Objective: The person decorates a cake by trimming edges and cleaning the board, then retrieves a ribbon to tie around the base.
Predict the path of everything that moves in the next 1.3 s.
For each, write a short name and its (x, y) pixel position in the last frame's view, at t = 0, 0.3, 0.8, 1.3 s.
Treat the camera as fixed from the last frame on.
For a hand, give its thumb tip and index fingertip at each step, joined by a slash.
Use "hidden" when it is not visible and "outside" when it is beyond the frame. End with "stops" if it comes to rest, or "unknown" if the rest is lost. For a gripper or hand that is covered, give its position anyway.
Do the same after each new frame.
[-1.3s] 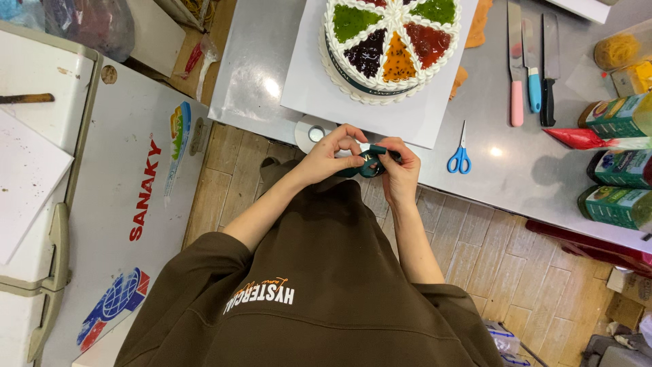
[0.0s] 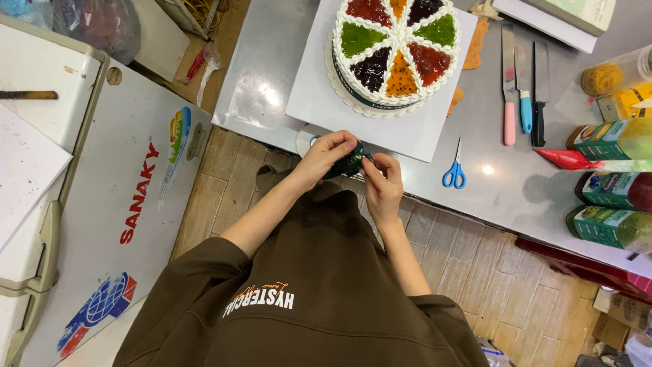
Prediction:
left hand: (354, 140)/(358, 149) (321, 120)/(326, 130) (345, 155)/(348, 144) (341, 153)/(335, 147)
right hand: (364, 168)/(364, 158) (385, 166)/(382, 167) (396, 156)/(355, 158) (382, 160)/(381, 157)

